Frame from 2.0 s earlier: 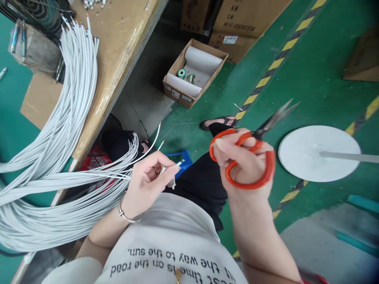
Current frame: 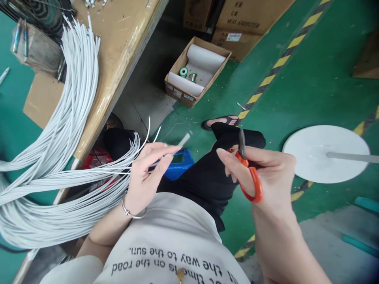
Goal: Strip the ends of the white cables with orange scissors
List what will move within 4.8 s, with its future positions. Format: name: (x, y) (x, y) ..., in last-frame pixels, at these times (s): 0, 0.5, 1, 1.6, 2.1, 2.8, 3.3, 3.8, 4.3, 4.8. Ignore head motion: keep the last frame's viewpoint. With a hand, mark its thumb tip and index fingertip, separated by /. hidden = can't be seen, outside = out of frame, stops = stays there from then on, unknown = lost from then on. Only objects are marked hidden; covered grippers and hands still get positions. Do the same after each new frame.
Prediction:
orange-handled scissors: (244, 163) (236, 161) (201, 168) (207, 178) (201, 177) (204, 179) (204, 180) (202, 176) stops
single white cable: (178, 147) (163, 161) (167, 166) (166, 164) (167, 165) (168, 167) (168, 168) (166, 164) stops
left hand: (171, 157)/(182, 150) (171, 161)/(168, 164) (179, 168)/(171, 175) (173, 163)/(176, 166) (176, 164)/(176, 168) (178, 168)/(180, 170) (179, 168)/(184, 171) (172, 162)/(175, 167) stops
right hand: (215, 150)/(233, 178) (204, 153)/(207, 158) (171, 166)/(174, 166) (179, 171)/(204, 182) (189, 170)/(215, 185) (194, 172)/(219, 186) (195, 173)/(221, 183) (190, 169)/(216, 182) (193, 171)/(216, 184) (193, 171)/(215, 185)

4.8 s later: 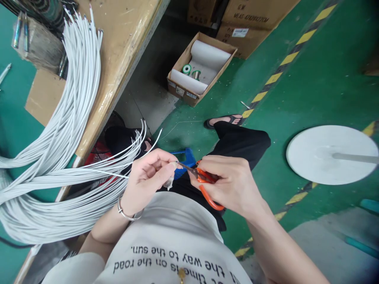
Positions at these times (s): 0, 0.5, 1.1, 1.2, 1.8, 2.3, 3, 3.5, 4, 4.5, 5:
orange-handled scissors: (203, 177) (199, 174) (269, 151) (265, 153) (256, 149) (251, 151) (249, 154) (240, 153) (236, 156) (214, 155) (215, 158)
small bunch of white cables: hidden hidden hidden hidden hidden hidden (94, 134) (89, 138) (162, 150) (161, 160) (154, 159)
left hand: (178, 164)/(177, 168) (178, 162)/(180, 166) (174, 163)/(176, 167) (175, 162)/(177, 166) (99, 151)/(86, 139) (95, 138)/(79, 130) (97, 133)/(96, 142) (104, 144)/(105, 142) (179, 154)/(173, 162) (173, 163)/(169, 167) (176, 161)/(167, 158)
right hand: (197, 171)/(219, 186) (198, 166)/(212, 187) (245, 142)/(254, 170) (240, 143)/(247, 170) (234, 140)/(250, 163) (227, 141)/(241, 159) (224, 144)/(239, 162) (219, 141)/(232, 160) (211, 144)/(220, 164) (176, 151)/(182, 153) (185, 146)/(193, 164)

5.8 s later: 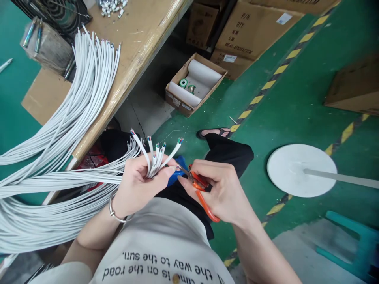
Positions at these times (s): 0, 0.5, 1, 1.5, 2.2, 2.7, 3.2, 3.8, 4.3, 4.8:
orange-handled scissors: (198, 184) (198, 184) (211, 178) (223, 158) (223, 156) (216, 175) (201, 184) (204, 184) (204, 186) (202, 183)
small bunch of white cables: (154, 166) (154, 166) (153, 163) (164, 170) (153, 164) (152, 160) (156, 170) (157, 171) (156, 172) (156, 166)
left hand: (176, 167)/(176, 171) (176, 168)/(175, 172) (173, 162)/(176, 169) (179, 174)/(184, 177) (177, 166)/(177, 167) (174, 161)/(173, 168) (182, 169)/(181, 172) (181, 169)/(181, 175) (181, 170)/(182, 176) (176, 166)/(180, 177)
right hand: (181, 177)/(210, 189) (188, 178)/(215, 188) (191, 163)/(219, 187) (184, 152)/(188, 151) (187, 147)/(193, 162) (189, 166)/(205, 180) (184, 179)/(209, 191) (189, 176)/(219, 190) (193, 175)/(223, 191) (192, 175)/(216, 189)

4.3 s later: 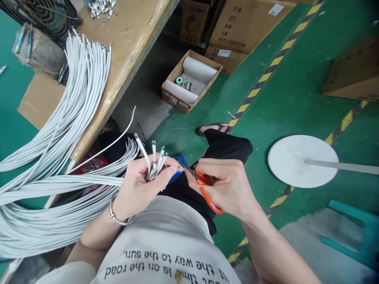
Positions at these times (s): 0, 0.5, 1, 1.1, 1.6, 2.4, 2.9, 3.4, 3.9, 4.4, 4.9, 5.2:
orange-handled scissors: (201, 181) (199, 178) (198, 180) (198, 180) (190, 180) (203, 167) (214, 158) (205, 160) (214, 164) (196, 179) (233, 164) (196, 159)
small bunch of white cables: (153, 170) (152, 164) (152, 165) (152, 165) (150, 165) (154, 170) (155, 168) (154, 168) (147, 159) (144, 158) (155, 155) (161, 163)
left hand: (177, 167)/(178, 173) (171, 163)/(176, 173) (171, 166)/(176, 175) (172, 166)/(176, 175) (171, 168)/(178, 175) (173, 168)/(168, 175) (176, 167)/(170, 175) (177, 168)/(172, 175) (166, 158)/(170, 168) (163, 156)/(169, 165) (164, 157)/(170, 156) (170, 165)/(172, 168)
right hand: (190, 171)/(220, 185) (190, 171)/(213, 183) (190, 174)/(213, 186) (190, 173)/(213, 186) (192, 159)/(206, 180) (171, 163)/(175, 168) (191, 148)/(199, 174) (188, 146)/(196, 167) (188, 154)/(196, 167) (180, 168)/(205, 186) (203, 154)/(207, 163) (172, 159)/(174, 153)

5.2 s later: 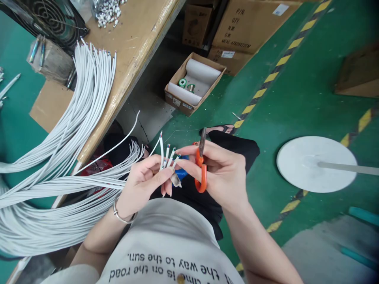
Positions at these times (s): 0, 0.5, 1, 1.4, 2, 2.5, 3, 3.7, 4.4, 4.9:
orange-handled scissors: (200, 161) (218, 154) (206, 173) (216, 170) (201, 181) (201, 180) (228, 163) (204, 164) (208, 178) (204, 183)
small bunch of white cables: (165, 165) (158, 169) (161, 171) (157, 168) (158, 171) (158, 170) (157, 158) (160, 172) stops
left hand: (174, 167)/(176, 170) (181, 169)/(171, 176) (184, 172)/(172, 180) (177, 164)/(179, 167) (177, 167)/(177, 170) (178, 167)/(178, 171) (172, 160)/(178, 159) (182, 170)/(174, 177) (178, 164)/(180, 167) (180, 169)/(179, 172)
right hand: (176, 160)/(178, 155) (191, 149)/(200, 166) (177, 165)/(196, 183) (189, 160)/(207, 176) (188, 176)/(214, 188) (190, 173)/(218, 185) (203, 154)/(210, 172) (175, 163)/(182, 170) (178, 174)/(208, 182) (187, 179)/(217, 187)

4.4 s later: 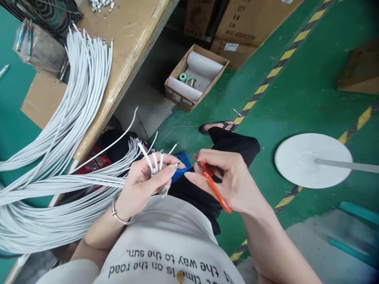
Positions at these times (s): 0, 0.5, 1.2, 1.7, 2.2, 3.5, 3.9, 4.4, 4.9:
orange-handled scissors: (209, 178) (205, 183) (219, 174) (208, 164) (235, 149) (210, 169) (256, 144) (202, 179) (203, 181)
small bunch of white cables: (156, 169) (158, 170) (157, 169) (158, 168) (157, 166) (165, 166) (160, 170) (158, 166) (157, 167)
left hand: (178, 164)/(180, 167) (181, 169)/(178, 172) (179, 166)/(179, 170) (178, 168)/(171, 175) (176, 165)/(172, 175) (180, 170)/(182, 180) (182, 171)/(180, 178) (179, 165)/(180, 171) (178, 167)/(180, 173)
right hand: (178, 174)/(209, 182) (186, 178)/(218, 188) (189, 162)/(216, 183) (178, 164)/(179, 167) (207, 140)/(213, 165) (178, 171)/(186, 173) (209, 142)/(220, 163) (183, 178)/(214, 186) (192, 176)/(219, 187)

